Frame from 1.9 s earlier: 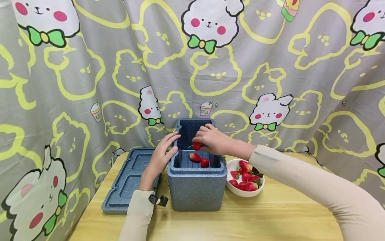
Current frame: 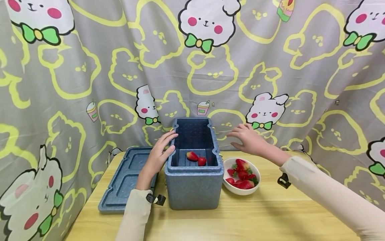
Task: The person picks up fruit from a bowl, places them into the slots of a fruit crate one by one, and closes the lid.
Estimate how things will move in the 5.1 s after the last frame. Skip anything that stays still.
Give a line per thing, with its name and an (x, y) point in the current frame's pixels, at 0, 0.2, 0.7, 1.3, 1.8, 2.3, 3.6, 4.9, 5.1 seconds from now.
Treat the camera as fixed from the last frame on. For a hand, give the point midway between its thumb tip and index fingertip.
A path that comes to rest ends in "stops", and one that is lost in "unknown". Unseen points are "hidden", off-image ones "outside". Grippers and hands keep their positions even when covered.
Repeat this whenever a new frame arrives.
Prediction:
large strawberry with pale top: (242, 164) (242, 164) (242, 164) (242, 163) (240, 162) (237, 160) (238, 139) (212, 134) (208, 136)
right hand: (230, 142) (234, 147) (238, 159) (240, 166) (241, 166) (238, 164) (239, 140) (212, 135) (208, 137)

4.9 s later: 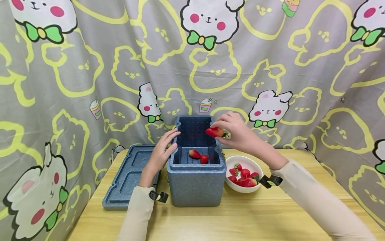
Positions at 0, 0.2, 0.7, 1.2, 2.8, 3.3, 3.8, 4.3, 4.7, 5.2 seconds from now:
large strawberry with pale top: (214, 133) (210, 134) (201, 142) (196, 147) (186, 159) stops
right hand: (214, 134) (210, 136) (201, 145) (196, 148) (215, 136) (235, 146) (235, 170) (234, 178) (232, 176) (229, 177)

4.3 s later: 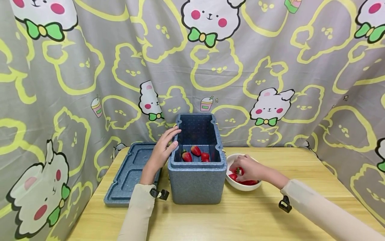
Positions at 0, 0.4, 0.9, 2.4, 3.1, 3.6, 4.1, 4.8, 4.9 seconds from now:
plump red strawberry: (233, 177) (231, 174) (231, 172) (233, 155) (235, 142) (233, 135) (227, 131) (209, 135) (206, 135)
right hand: (235, 177) (233, 175) (230, 176) (234, 157) (236, 144) (234, 137) (227, 134) (207, 138) (205, 139)

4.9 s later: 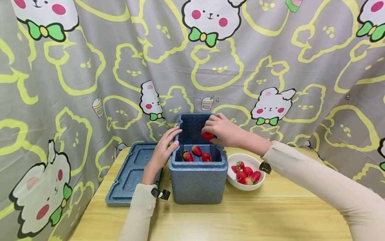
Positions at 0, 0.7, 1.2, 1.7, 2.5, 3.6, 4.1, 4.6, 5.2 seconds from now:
plump red strawberry: (207, 135) (200, 139) (198, 142) hidden hidden hidden hidden hidden hidden
right hand: (206, 138) (199, 141) (198, 142) (200, 139) (227, 134) (241, 163) (240, 165) (241, 166) (239, 163)

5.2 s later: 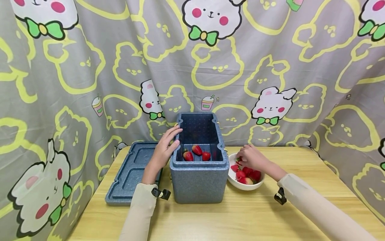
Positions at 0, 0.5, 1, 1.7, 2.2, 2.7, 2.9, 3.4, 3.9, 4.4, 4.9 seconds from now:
small strawberry with green leaves: (239, 160) (238, 152) (237, 138) (230, 118) (222, 114) (207, 121) (202, 126) (197, 136) hidden hidden hidden
right hand: (239, 162) (239, 154) (238, 138) (232, 119) (223, 114) (208, 123) (203, 128) (197, 139) (198, 140) (204, 136) (227, 132)

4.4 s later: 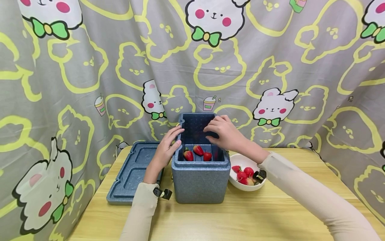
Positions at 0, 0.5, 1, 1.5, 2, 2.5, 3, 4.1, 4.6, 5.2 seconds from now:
small red strawberry: (236, 169) (236, 169) (236, 169) (236, 169) (236, 169) (236, 167) (236, 166) (238, 153) (238, 140) (235, 129)
right hand: (206, 136) (229, 133) (237, 146) (238, 161) (236, 168) (237, 170) (237, 170) (238, 155) (238, 142) (236, 131)

